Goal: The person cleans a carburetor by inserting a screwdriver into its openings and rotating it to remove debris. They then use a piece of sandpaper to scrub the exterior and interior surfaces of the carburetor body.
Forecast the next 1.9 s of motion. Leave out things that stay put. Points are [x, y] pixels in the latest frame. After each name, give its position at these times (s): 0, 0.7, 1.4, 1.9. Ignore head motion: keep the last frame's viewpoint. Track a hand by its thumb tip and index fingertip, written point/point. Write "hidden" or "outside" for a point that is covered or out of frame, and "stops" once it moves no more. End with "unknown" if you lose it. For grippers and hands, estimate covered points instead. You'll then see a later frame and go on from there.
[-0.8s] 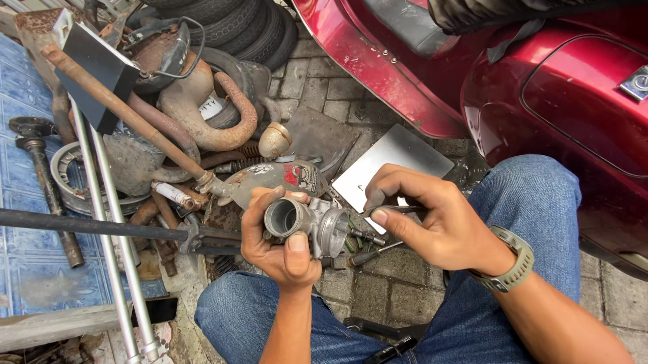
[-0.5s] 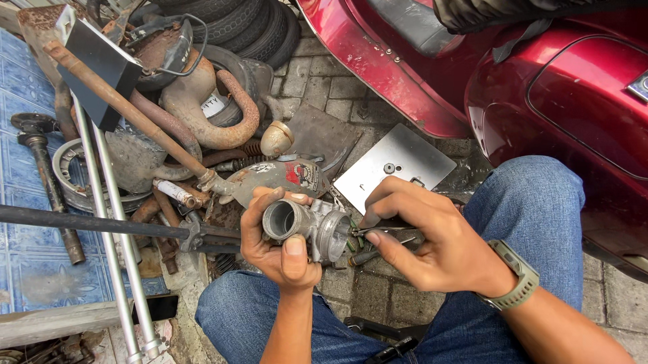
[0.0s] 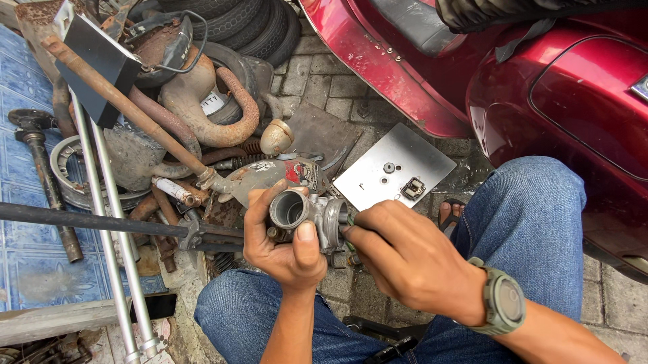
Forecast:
grey metal carburetor: [309, 218] [315, 218] [323, 217] [313, 214]
small thin screwdriver: [350, 226] [370, 233] [388, 239] [380, 231]
left hand: [305, 225]/[284, 185] [315, 223]/[294, 184] [322, 224]/[308, 182] [308, 222]/[292, 182]
right hand: [358, 249]/[350, 232] [382, 247]/[352, 234] [396, 235]/[392, 224] [368, 238]/[368, 224]

